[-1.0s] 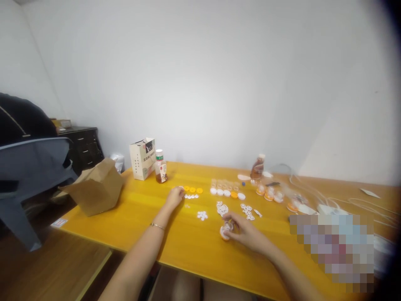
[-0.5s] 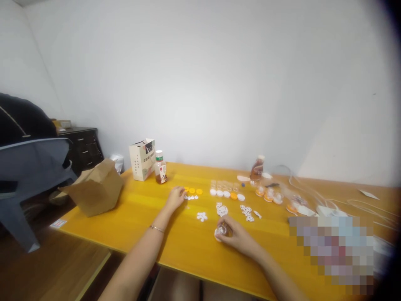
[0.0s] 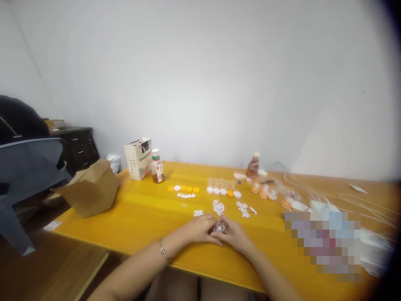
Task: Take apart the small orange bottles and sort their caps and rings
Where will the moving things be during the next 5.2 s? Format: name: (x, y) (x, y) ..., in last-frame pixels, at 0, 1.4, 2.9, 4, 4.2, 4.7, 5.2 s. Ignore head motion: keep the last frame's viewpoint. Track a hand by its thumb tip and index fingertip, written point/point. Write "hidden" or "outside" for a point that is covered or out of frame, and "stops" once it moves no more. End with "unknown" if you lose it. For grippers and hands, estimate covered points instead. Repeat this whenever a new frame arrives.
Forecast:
clear plastic cover: (220, 227) (217, 225) (223, 221) (200, 179) (202, 180) stops
left hand: (223, 248)/(217, 231) (216, 238)/(213, 228) (218, 238)/(213, 227) (204, 182)/(203, 181) (204, 181)/(203, 181) (208, 182)/(206, 177) (212, 238)/(213, 226)
right hand: (213, 233)/(219, 228) (215, 230)/(215, 223) (217, 222)/(219, 218) (215, 224)/(217, 216) (215, 228)/(215, 224) (214, 228)/(215, 227) (214, 225)/(214, 227)

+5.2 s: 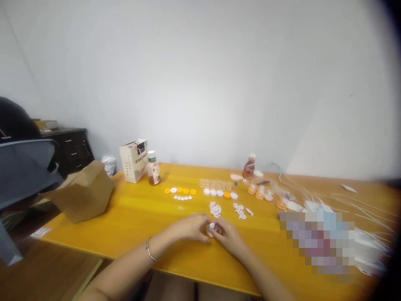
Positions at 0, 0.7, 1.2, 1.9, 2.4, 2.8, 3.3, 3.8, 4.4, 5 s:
white plastic ring pieces: hidden (212, 226) (216, 222) (219, 216) (215, 210) (214, 212) (216, 215) (216, 213) (213, 211) (213, 213)
left hand: (209, 241)/(209, 228) (215, 237)/(209, 232) (213, 237)/(209, 232) (217, 243)/(213, 231) (216, 213)/(220, 213) (214, 215)/(218, 210) (213, 218)/(215, 217) (214, 218)/(218, 215) (213, 216)/(215, 209) (213, 217)/(216, 211)
right hand: (211, 228)/(210, 230) (212, 228)/(212, 231) (215, 224)/(214, 227) (217, 217)/(217, 216) (216, 212)/(214, 218) (216, 210)/(213, 212) (215, 213)/(213, 216) (216, 211)/(214, 215) stops

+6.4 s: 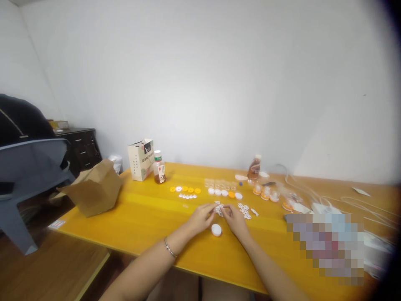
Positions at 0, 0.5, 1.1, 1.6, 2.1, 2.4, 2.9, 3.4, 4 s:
left hand: (215, 212)/(220, 205) (215, 213)/(217, 207) (213, 212)/(217, 214) (214, 213)/(219, 214) (214, 214)/(217, 220) (211, 211)/(214, 218) (210, 208)/(213, 216) (212, 211)/(215, 217) (216, 213)/(219, 216)
right hand: (221, 208)/(223, 210) (218, 213)/(216, 213) (219, 213)/(217, 216) (220, 209)/(217, 215) (219, 209)/(219, 216) (220, 209)/(220, 214) (221, 208)/(220, 212) (221, 207)/(219, 209) (218, 214)/(215, 212)

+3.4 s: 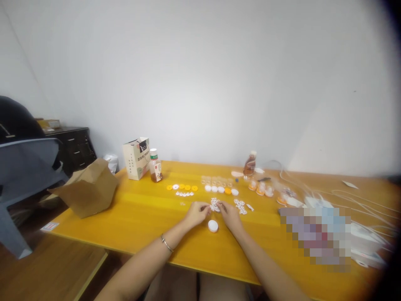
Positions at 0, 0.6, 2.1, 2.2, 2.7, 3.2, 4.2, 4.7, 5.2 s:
white round cap: (213, 226) (213, 226) (213, 225) (212, 224) (214, 217) (235, 193) (207, 186) stops
left hand: (208, 207)/(211, 214) (212, 209)/(215, 212) (214, 237)/(212, 225) (216, 236)/(211, 225) (215, 234)/(211, 224) (216, 237)/(213, 223) (216, 235)/(212, 223) stops
right hand: (218, 203)/(216, 205) (214, 211)/(211, 208) (220, 219)/(221, 214) (214, 233)/(215, 225) (216, 220)/(216, 218) (232, 194)/(234, 195) (208, 187)/(209, 185) (220, 212)/(220, 210) (214, 214)/(215, 212)

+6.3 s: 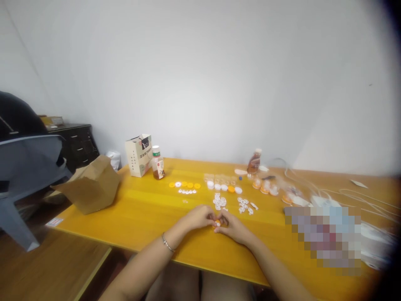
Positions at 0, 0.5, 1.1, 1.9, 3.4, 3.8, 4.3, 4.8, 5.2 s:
left hand: (217, 226)/(215, 223) (214, 225)/(212, 225) (195, 208)/(195, 210) (209, 214)/(210, 214) (202, 209)/(200, 208) (203, 210)/(201, 209) (218, 223)/(217, 218) (217, 222)/(214, 220) (218, 224)/(213, 223)

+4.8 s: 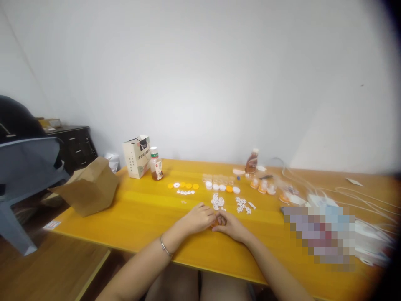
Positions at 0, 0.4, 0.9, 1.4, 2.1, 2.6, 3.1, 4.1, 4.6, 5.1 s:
orange round disc: (215, 223) (215, 223) (215, 223) (213, 223) (217, 215) (197, 194) (170, 187) stops
left hand: (215, 221)/(212, 220) (216, 224)/(211, 223) (214, 220)/(211, 219) (182, 200)/(183, 202) (210, 211)/(214, 211) (196, 197)/(198, 198) (168, 185)/(170, 187) (184, 190)/(186, 189) (211, 228)/(218, 226) (205, 216)/(207, 218)
right hand: (212, 228)/(216, 222) (213, 228)/(215, 222) (213, 228)/(216, 222) (213, 229)/(216, 222) (215, 218)/(215, 213) (216, 213)/(216, 210) (219, 209)/(219, 211) (241, 198)/(240, 198) unknown

